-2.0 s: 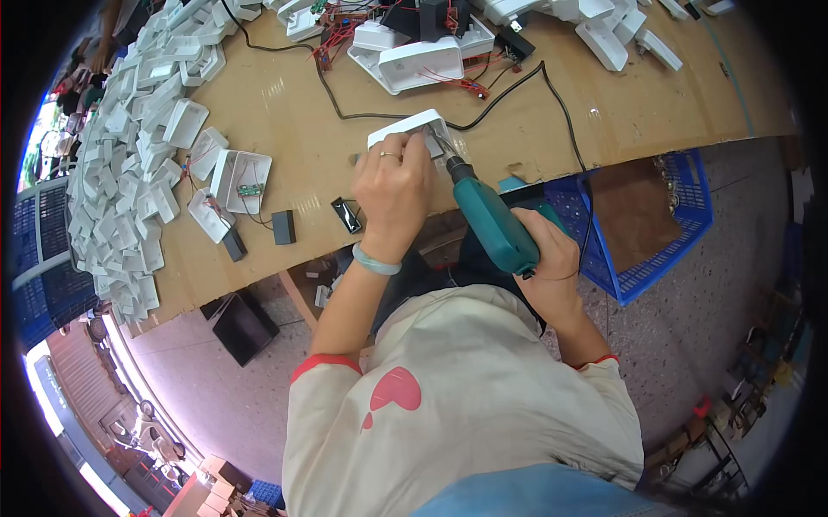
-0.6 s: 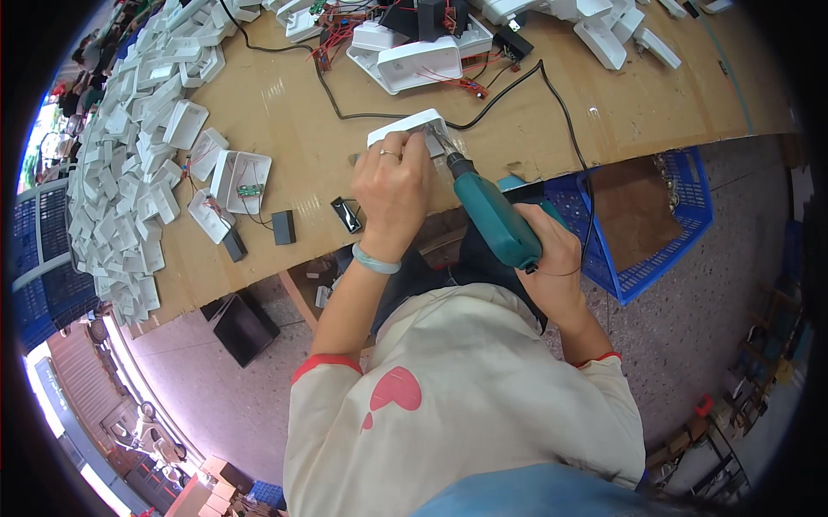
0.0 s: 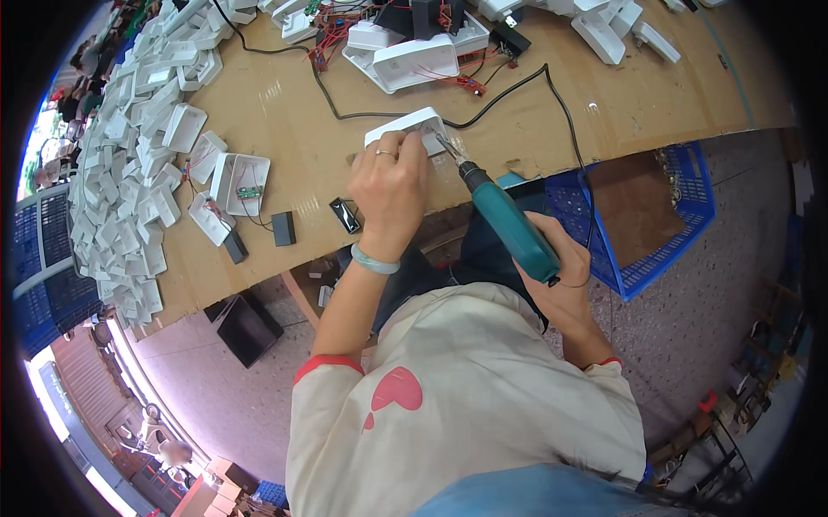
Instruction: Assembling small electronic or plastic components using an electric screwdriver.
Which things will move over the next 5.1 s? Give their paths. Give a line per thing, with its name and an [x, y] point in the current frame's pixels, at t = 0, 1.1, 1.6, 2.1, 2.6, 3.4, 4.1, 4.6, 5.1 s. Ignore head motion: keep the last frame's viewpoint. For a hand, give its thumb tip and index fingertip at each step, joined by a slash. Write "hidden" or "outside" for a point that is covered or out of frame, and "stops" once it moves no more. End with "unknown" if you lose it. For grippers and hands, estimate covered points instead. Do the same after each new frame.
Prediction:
teal corded gun-shaped power tool: [512, 229] [546, 248] [526, 244] [535, 239] [517, 235] [491, 230] [490, 226] [486, 227] [488, 235]
left hand: [415, 147]/[415, 142] [422, 176]/[423, 162] [417, 166]/[417, 150] [417, 168]/[424, 152] [416, 150]/[413, 146] stops
right hand: [519, 250]/[522, 216] [533, 257]/[546, 236] [523, 257]/[533, 237] [523, 252]/[534, 232] unknown

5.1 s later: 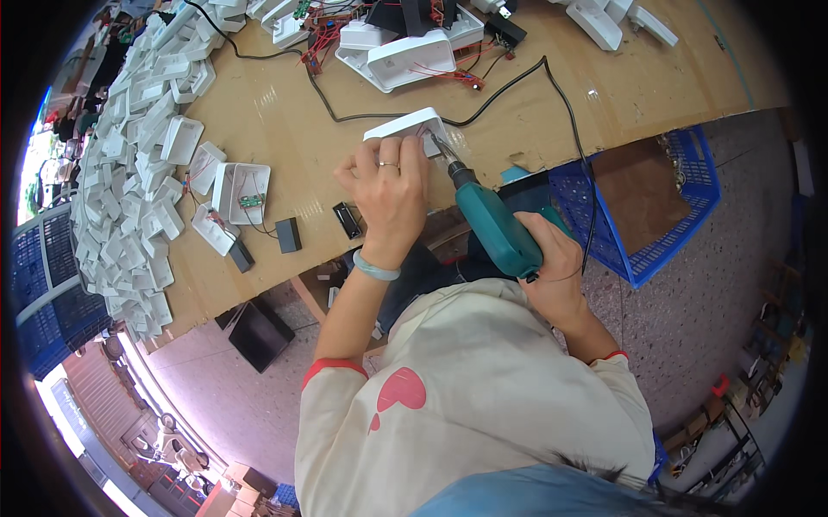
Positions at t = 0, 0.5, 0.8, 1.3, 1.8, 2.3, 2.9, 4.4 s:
teal corded gun-shaped power tool: [495, 229] [514, 229] [581, 223] [583, 216] [576, 214] [601, 211] [615, 199] [609, 215]
white plastic casing: [408, 132] [397, 131] [418, 143] [407, 131] [243, 173] [243, 181] stops
white plastic casing: [411, 59] [411, 59] [411, 59] [411, 59] [411, 59] [403, 76] [428, 143] [413, 151]
slim black battery holder with wires: [348, 220] [348, 220] [348, 220] [338, 219] [300, 228] [274, 235] stops
white plastic casing: [242, 194] [242, 194] [242, 194] [242, 194] [215, 183] [220, 191] stops
left hand: [418, 147]/[412, 141] [413, 155]/[404, 135] [430, 156]/[423, 144] [413, 156]/[387, 117] [263, 183]/[223, 175] [372, 84]/[361, 70] [433, 146]/[445, 114] [268, 110]/[287, 104]
right hand: [516, 252]/[514, 218] [523, 248]/[526, 217] [557, 236]/[571, 225] [556, 229]/[571, 209] [549, 226]/[563, 205] [577, 218]/[591, 208] [583, 207]/[595, 199] [573, 222]/[588, 217]

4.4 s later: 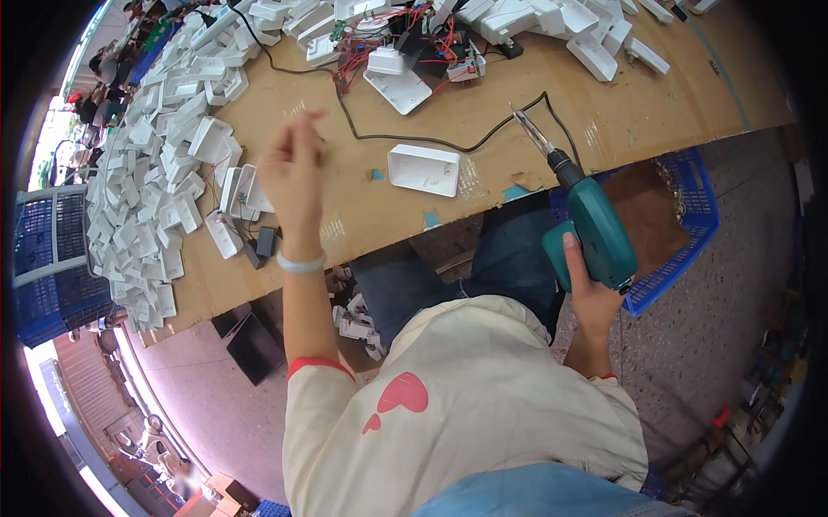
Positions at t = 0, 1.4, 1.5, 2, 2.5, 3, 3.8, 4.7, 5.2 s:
teal corded gun-shaped power tool: [599, 229] [527, 247] [518, 242] [506, 226] [505, 225] [502, 227] [508, 231] [505, 227] [503, 225]
white plastic casing: [424, 169] [422, 152] stops
left hand: [301, 120]/[317, 118] [419, 180]/[425, 160] [423, 177]/[426, 160] [429, 167]/[427, 153] stops
right hand: [566, 236]/[580, 232] [524, 259]/[531, 237] [520, 257]/[525, 232] [514, 246]/[516, 217] [512, 244]/[514, 214] [515, 247]/[514, 217] [518, 250]/[517, 219] unknown

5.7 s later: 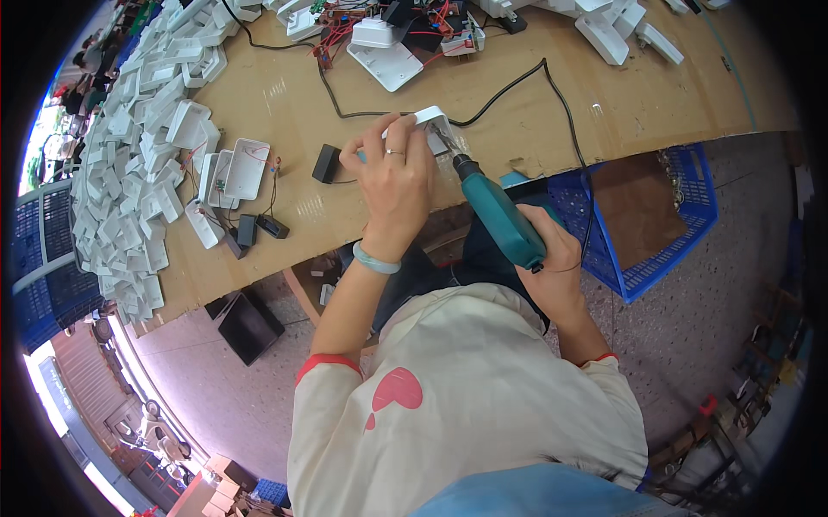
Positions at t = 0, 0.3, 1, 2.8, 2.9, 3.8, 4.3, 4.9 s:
teal corded gun-shaped power tool: [501, 218] [509, 223] [550, 242] [515, 225] [517, 225] [500, 218] [499, 221] [508, 226]
left hand: [421, 143]/[420, 131] [420, 144]/[419, 133] [369, 209]/[339, 196] [431, 150]/[427, 148] [431, 150]/[427, 148] [426, 148]/[423, 137] stops
right hand: [516, 241]/[515, 210] [517, 244]/[519, 211] [535, 250]/[546, 230] [515, 243]/[521, 215] [515, 242]/[522, 215] [513, 243]/[513, 209] [517, 244]/[513, 211] [519, 247]/[519, 214]

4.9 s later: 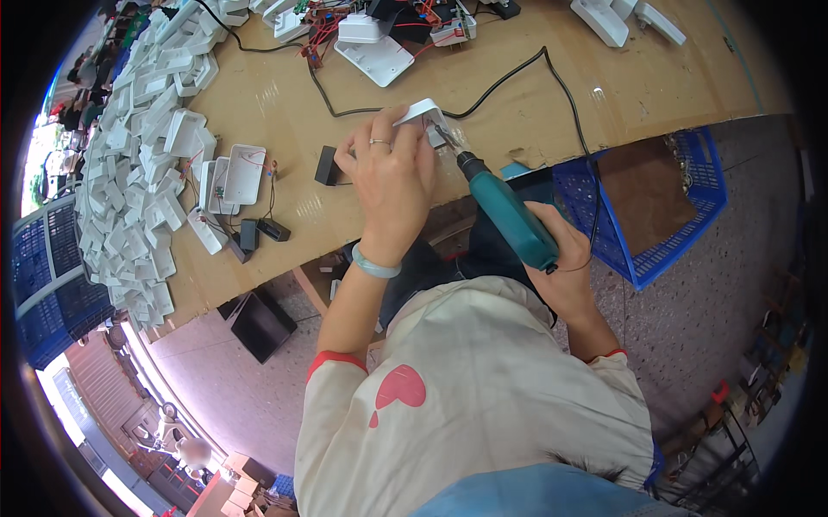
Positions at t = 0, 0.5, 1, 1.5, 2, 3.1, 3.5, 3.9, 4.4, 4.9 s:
teal corded gun-shaped power tool: [511, 218] [502, 211] [504, 216] [518, 229] [555, 235] [572, 212] [597, 207] [585, 203] [578, 202] [587, 204]
white plastic casing: [414, 121] [414, 121] [414, 121] [415, 120] [418, 123] [261, 163] [261, 185] stops
white plastic casing: [375, 59] [375, 59] [375, 59] [375, 59] [375, 59] [375, 59] [365, 78] [353, 134] [419, 154] [410, 156]
black battery with wired circuit board: [327, 165] [327, 164] [327, 165] [327, 165] [329, 165] [239, 234] [235, 241] stops
left hand: [423, 142]/[419, 131] [423, 140]/[419, 123] [422, 141]/[420, 125] [422, 141]/[419, 128] [423, 138]/[420, 130] [289, 141]/[261, 135] [366, 89]/[333, 62] [353, 128]/[329, 101] [421, 157]/[421, 121] outside
right hand: [523, 240]/[521, 206] [519, 233]/[517, 201] [522, 238]/[519, 203] [524, 249]/[524, 214] [545, 242]/[555, 220] [546, 227]/[559, 201] [566, 216]/[582, 210] [554, 212]/[572, 201] [555, 215]/[569, 196] [563, 215]/[579, 196]

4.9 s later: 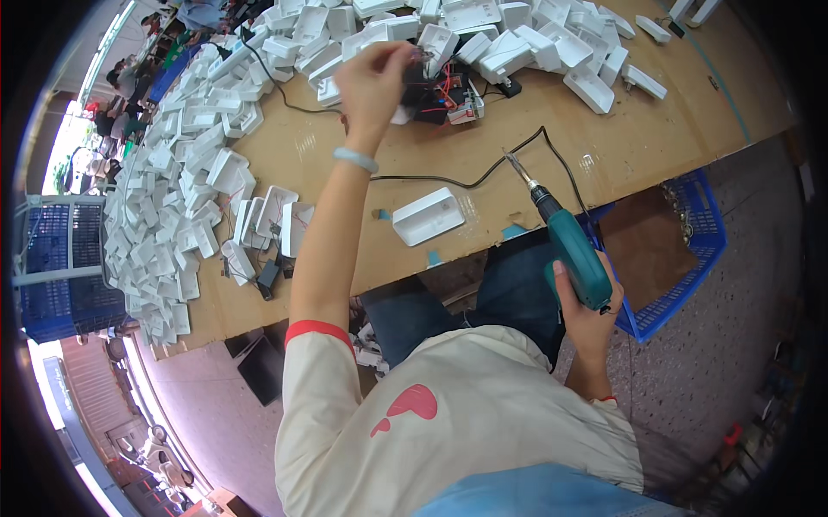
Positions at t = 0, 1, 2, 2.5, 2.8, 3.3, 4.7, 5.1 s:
teal corded gun-shaped power tool: [577, 256] [553, 290] [508, 282] [507, 279] [506, 280] [505, 281] [517, 294] [518, 293]
black battery with wired circuit board: [414, 85] [353, 209] [361, 216] stops
left hand: [409, 49]/[404, 47] [417, 224]/[416, 216] [435, 226]/[433, 216] [436, 225]/[436, 216] [437, 224]/[436, 215] [437, 224]/[436, 213] [438, 221]/[437, 216] [446, 234]/[445, 221]
right hand: [557, 267]/[570, 249] [537, 295]/[548, 278] [517, 300]/[518, 270] [516, 299]/[518, 267] [518, 301]/[519, 268] [519, 301]/[518, 271] [525, 310]/[527, 281] [524, 313]/[527, 280]

